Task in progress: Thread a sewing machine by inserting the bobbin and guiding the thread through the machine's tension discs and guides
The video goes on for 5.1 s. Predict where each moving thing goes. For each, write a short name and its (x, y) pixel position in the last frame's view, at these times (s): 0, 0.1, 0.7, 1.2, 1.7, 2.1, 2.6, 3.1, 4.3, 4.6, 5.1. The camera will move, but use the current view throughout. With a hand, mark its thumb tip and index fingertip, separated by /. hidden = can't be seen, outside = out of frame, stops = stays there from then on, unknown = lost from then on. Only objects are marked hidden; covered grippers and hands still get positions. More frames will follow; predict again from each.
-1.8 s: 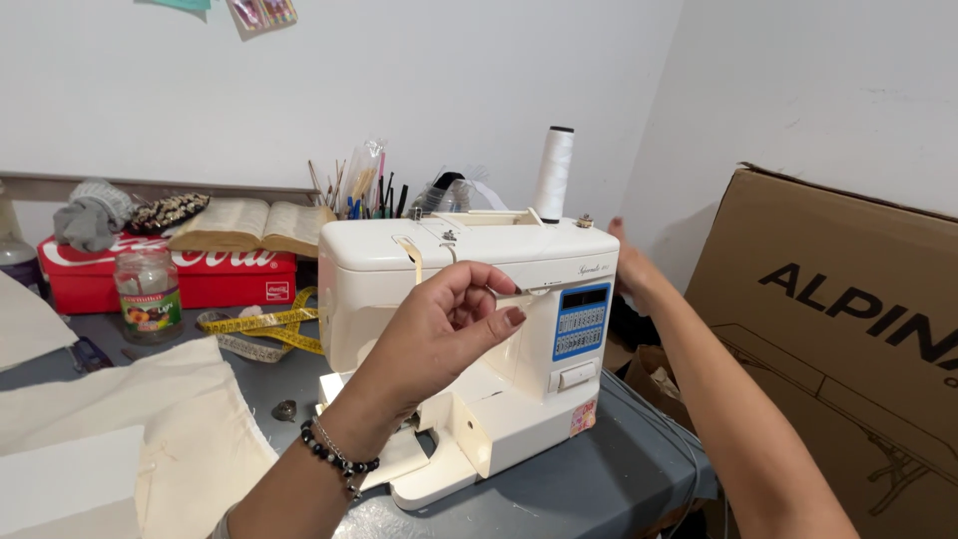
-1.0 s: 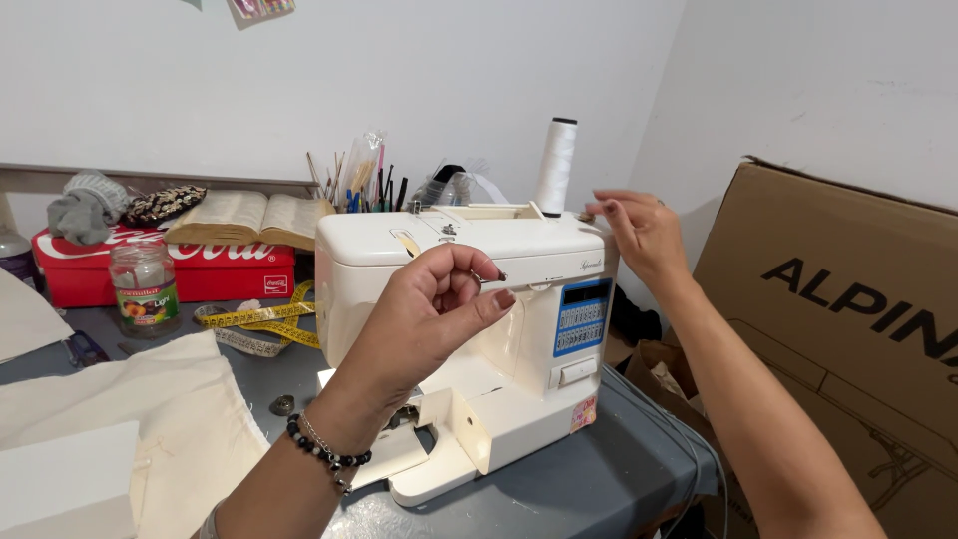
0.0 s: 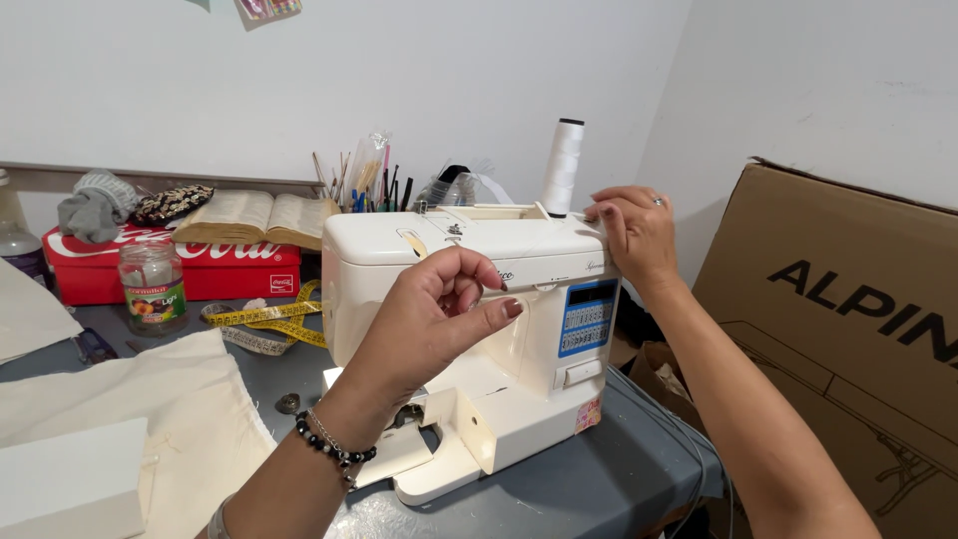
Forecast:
left hand: (515, 311)/(497, 291) (515, 315)/(496, 292) (516, 318)/(499, 290) (517, 318)/(499, 287) (519, 321)/(500, 287) (522, 323)/(503, 284) (521, 325)/(503, 284) (520, 323)/(502, 282) (518, 321)/(501, 278) (519, 319)/(502, 275) (534, 318)/(530, 263)

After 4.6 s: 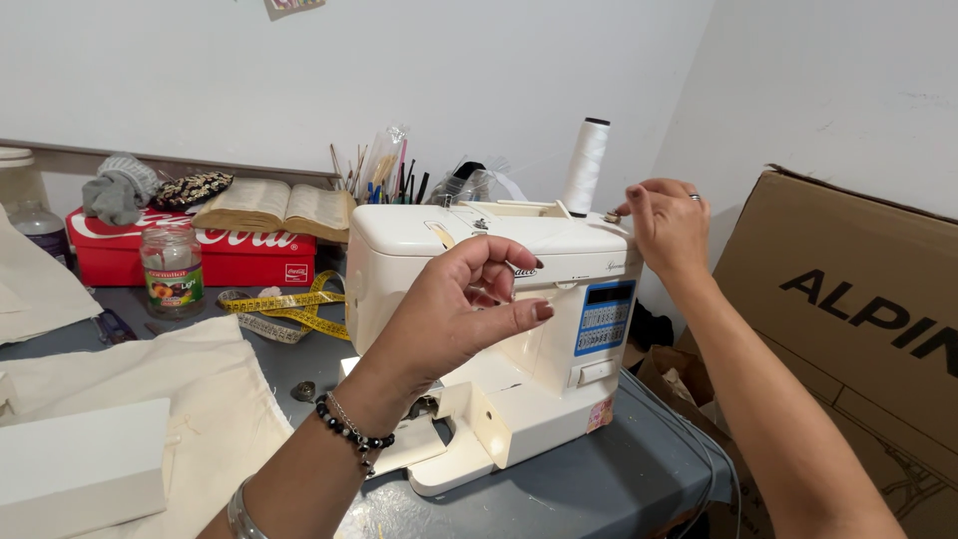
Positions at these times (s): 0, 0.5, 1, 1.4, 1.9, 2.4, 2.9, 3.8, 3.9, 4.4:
left hand: (549, 314)/(531, 271) (566, 315)/(561, 260) (571, 325)/(568, 283) (577, 332)/(572, 281) (580, 338)/(575, 283) (575, 333)/(570, 279) (581, 341)/(575, 285) (595, 256)/(588, 242) (577, 249)/(569, 239) (554, 262)/(553, 239)
right hand: (630, 186)/(624, 216) (632, 191)/(623, 216) (633, 190)/(625, 216) (635, 188)/(626, 217) (630, 189)/(620, 218) (623, 186)/(617, 211) (630, 187)/(623, 212) (637, 189)/(629, 215) (645, 190)/(632, 217) (611, 216)/(617, 212)

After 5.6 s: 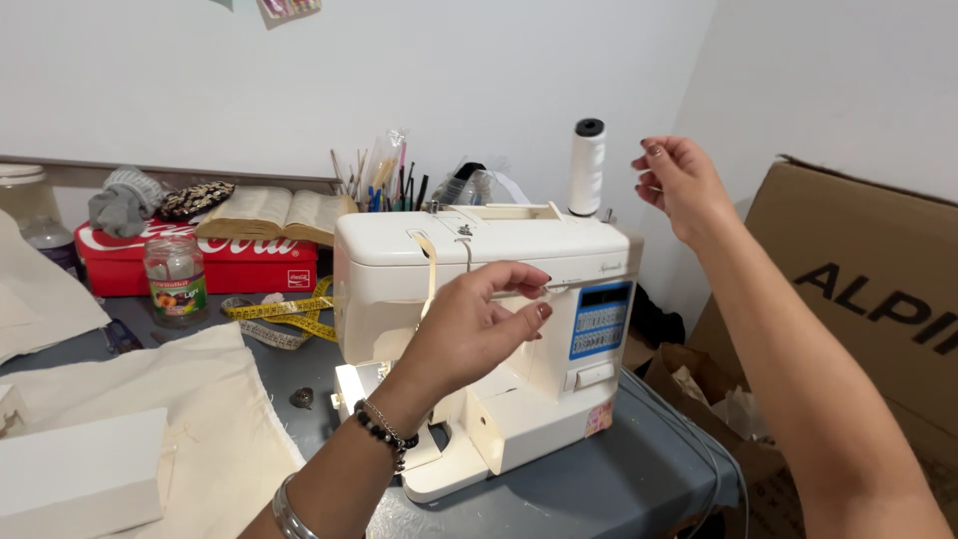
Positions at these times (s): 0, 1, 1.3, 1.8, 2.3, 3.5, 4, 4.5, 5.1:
small metal bobbin: (651, 151) (672, 123) (676, 136) (689, 161) (710, 160) (837, 188) (849, 253) (619, 440) outside
white thread strand: hidden hidden hidden hidden hidden (762, 168) (829, 273) outside outside
left hand: (542, 313)/(541, 283) (597, 242)/(594, 225) (623, 207)/(610, 196) (619, 193)/(610, 204) (632, 207)/(628, 207) (567, 141)/(587, 145) (542, 311)/(502, 310) outside outside
right hand: (654, 142)/(649, 138) (659, 123)/(663, 112) (664, 137)/(672, 121) (679, 158)/(687, 147) (705, 156)/(712, 148) (831, 180)/(846, 180) (904, 251)/(898, 235) (620, 456)/(602, 429) outside

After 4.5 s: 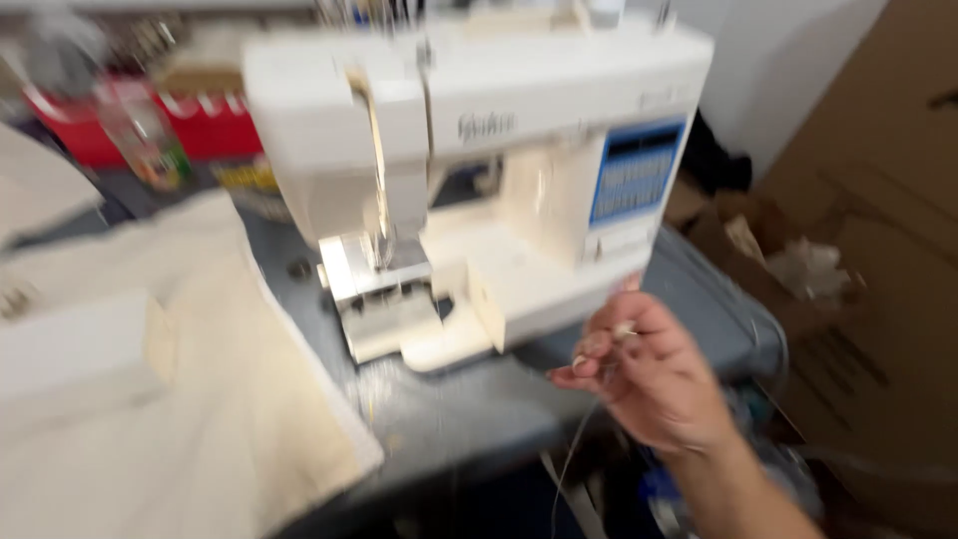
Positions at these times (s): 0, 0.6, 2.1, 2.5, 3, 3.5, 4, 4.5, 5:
small metal bobbin: (624, 332) outside outside outside outside outside outside outside outside
white thread strand: (570, 454) (439, 458) (482, 515) (450, 462) (450, 473) (450, 473) (452, 471) (463, 494) (464, 494)
left hand: outside/(400, 534) outside outside/(441, 525) outside outside outside/(460, 535) outside outside outside
right hand: (623, 352)/(604, 319) (504, 534)/(494, 530) (546, 481)/(537, 471) outside/(470, 523) outside outside outside (502, 533)/(497, 529) (503, 531)/(503, 536)

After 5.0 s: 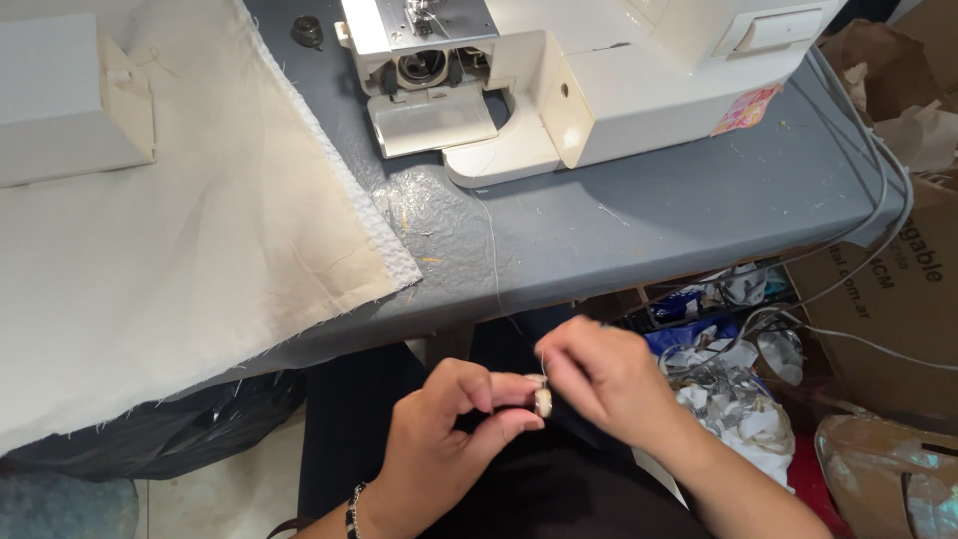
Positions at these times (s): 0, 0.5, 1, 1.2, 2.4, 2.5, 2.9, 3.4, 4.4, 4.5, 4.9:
small metal bobbin: (542, 401) (541, 401) (542, 406) (530, 396) (516, 384) (521, 387) (529, 407) hidden hidden hidden outside
white thread strand: (510, 319) (512, 320) (511, 326) (514, 322) (520, 316) (530, 309) (534, 291) (553, 344) hidden hidden hidden
left hand: (534, 415)/(483, 409) (537, 417)/(488, 414) (536, 421)/(487, 418) (527, 414)/(474, 415) (512, 403)/(457, 416) (520, 408)/(468, 414) (526, 427)/(463, 443) (590, 466)/(568, 405) unknown
right hand: (547, 360)/(544, 364) (551, 372)/(546, 366) (553, 378)/(548, 377) (530, 400)/(528, 395) (532, 423)/(527, 410) (543, 412)/(532, 400) (540, 359)/(530, 348) (591, 461)/(575, 441) outside outside outside

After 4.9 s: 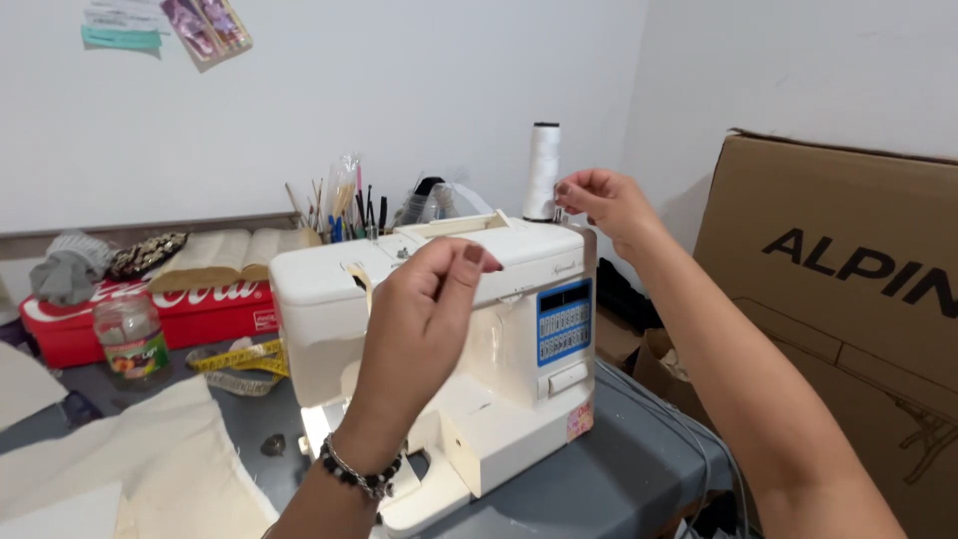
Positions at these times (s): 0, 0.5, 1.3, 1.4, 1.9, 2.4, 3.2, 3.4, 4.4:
small metal bobbin: (560, 193) (557, 208) (563, 213) (565, 209) (560, 191) (560, 207) (556, 216) (557, 216) hidden
left hand: (475, 257)/(498, 276) (440, 257)/(465, 278) (399, 247)/(430, 273) (400, 248)/(431, 273) (400, 247)/(432, 269) (387, 243)/(423, 263) (368, 241)/(401, 264) (363, 244)/(400, 264) (427, 273)/(447, 302)
right hand: (560, 190)/(564, 191) (550, 199)/(553, 205) (562, 209)/(553, 203) (559, 210)/(556, 206) (558, 196)/(560, 181) (564, 208)/(553, 193) (571, 210)/(550, 197) (567, 212)/(549, 205) (551, 215)/(556, 211)

